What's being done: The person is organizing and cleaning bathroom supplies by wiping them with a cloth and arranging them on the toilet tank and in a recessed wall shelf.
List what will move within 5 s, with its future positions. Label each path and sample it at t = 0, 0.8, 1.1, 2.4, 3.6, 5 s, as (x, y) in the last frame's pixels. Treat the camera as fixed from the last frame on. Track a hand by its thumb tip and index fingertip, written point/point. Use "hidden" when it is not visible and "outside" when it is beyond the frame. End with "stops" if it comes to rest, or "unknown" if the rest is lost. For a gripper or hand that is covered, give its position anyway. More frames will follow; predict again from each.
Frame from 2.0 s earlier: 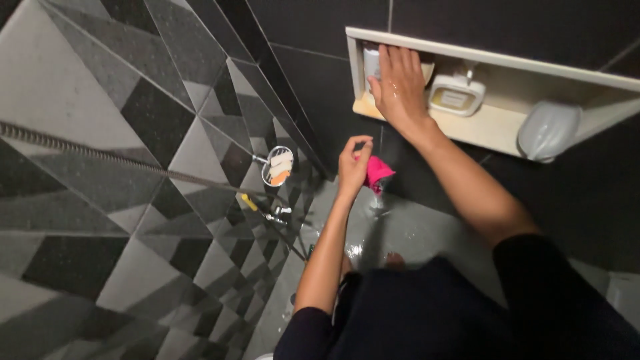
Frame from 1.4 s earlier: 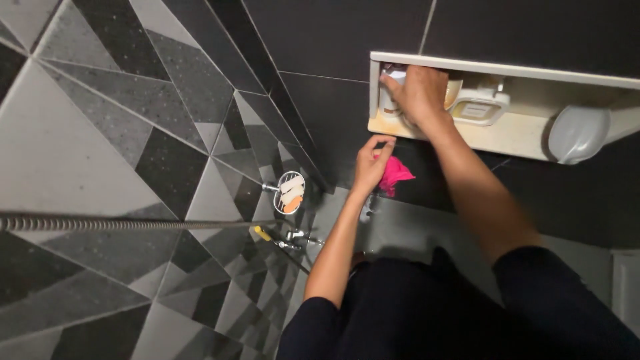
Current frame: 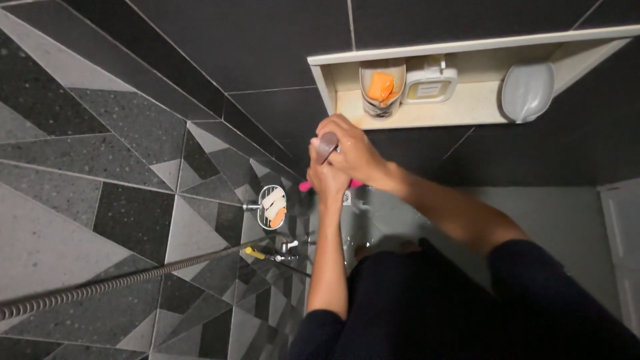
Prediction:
pink cloth: (354, 184) (364, 219) (358, 229) (388, 217) (431, 175) (411, 176)
tall white bottle with brown pump: (329, 152) (331, 190) (326, 201) (365, 180) (413, 133) (395, 85)
dark container topped with orange soap: (382, 91) (382, 91) (371, 90) (355, 92) stops
square white pump bottle: (430, 86) (430, 86) (430, 86) (420, 86) (488, 76) (488, 76)
left hand: (344, 153)/(324, 139) (358, 195)/(341, 186) (354, 201)/(334, 189) (387, 185)/(379, 173) (438, 145)/(411, 130) (397, 151)/(379, 134)
right hand: (313, 147)/(320, 139) (389, 118)/(408, 103) (368, 116)/(392, 86) (423, 89)/(441, 72) (438, 98)/(445, 74) (388, 112)/(405, 104)

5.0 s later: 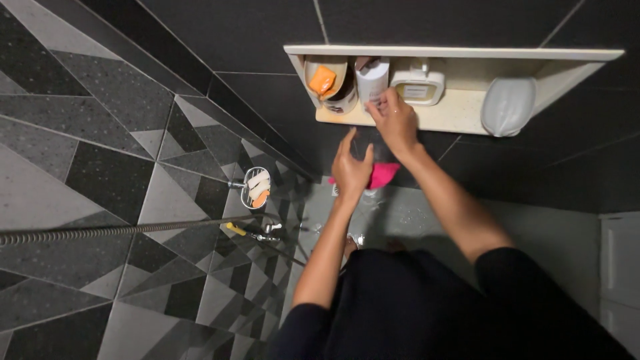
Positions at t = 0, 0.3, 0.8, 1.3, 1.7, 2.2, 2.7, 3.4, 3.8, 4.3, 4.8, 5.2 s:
pink cloth: (380, 175) (361, 208) (339, 229) (332, 281) (327, 297) outside (304, 343) (321, 297) (314, 306) (304, 333) (322, 301) (314, 320)
square white pump bottle: (418, 86) (418, 86) (418, 86) (401, 98) hidden hidden hidden hidden hidden hidden hidden hidden
left hand: (371, 149)/(354, 130) (352, 183)/(337, 163) (322, 208)/(309, 194) (302, 269)/(291, 262) (301, 295)/(291, 293) outside outside outside outside outside outside outside
right hand: (366, 109)/(382, 103) (366, 102)/(378, 98) (419, 106)/(435, 91) (424, 93)/(440, 79) (334, 250)/(323, 239) outside (291, 341)/(297, 334) (311, 293)/(317, 287) (304, 300)/(307, 296) (294, 331)/(297, 322) (312, 300)/(326, 292) (304, 317)/(311, 311)

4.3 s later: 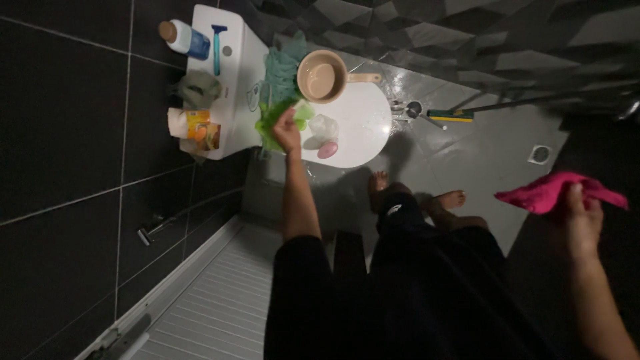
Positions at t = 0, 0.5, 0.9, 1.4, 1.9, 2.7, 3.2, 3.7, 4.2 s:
pink cloth: (558, 193) (566, 206) (562, 202) (511, 196) outside outside outside outside outside
light green tube: (299, 110) (306, 110) (289, 104) (406, 143) outside outside outside outside outside
left hand: (293, 116)/(291, 107) (315, 110)/(306, 102) (298, 100)/(295, 99) (403, 132)/(425, 130) outside outside outside outside outside
right hand: (579, 186)/(575, 184) (585, 199)/(581, 213) (584, 196)/(578, 202) (538, 189)/(534, 190) outside outside outside outside outside

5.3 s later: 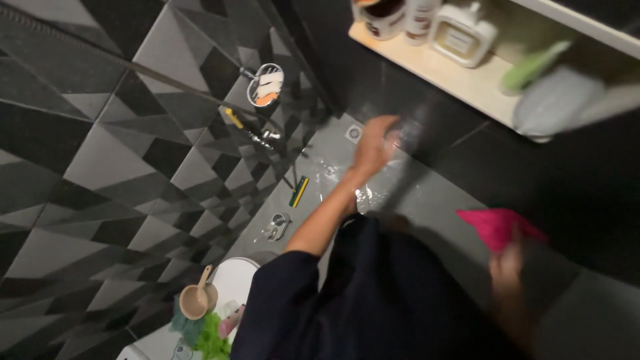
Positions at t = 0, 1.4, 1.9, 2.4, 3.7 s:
pink cloth: (499, 226) (424, 188) (428, 194) (444, 211) (430, 194)
white soap bar: (270, 78) (269, 74) (255, 60) (338, 87) (264, 69)
left hand: (398, 135)/(398, 118) (269, 76)/(255, 87) (252, 63)/(256, 67) (337, 87)/(341, 81) (254, 79)/(241, 70)
right hand: (500, 250)/(515, 231) (434, 184)/(438, 182) (440, 186)/(445, 186) (465, 218)/(469, 225) (441, 185)/(450, 187)

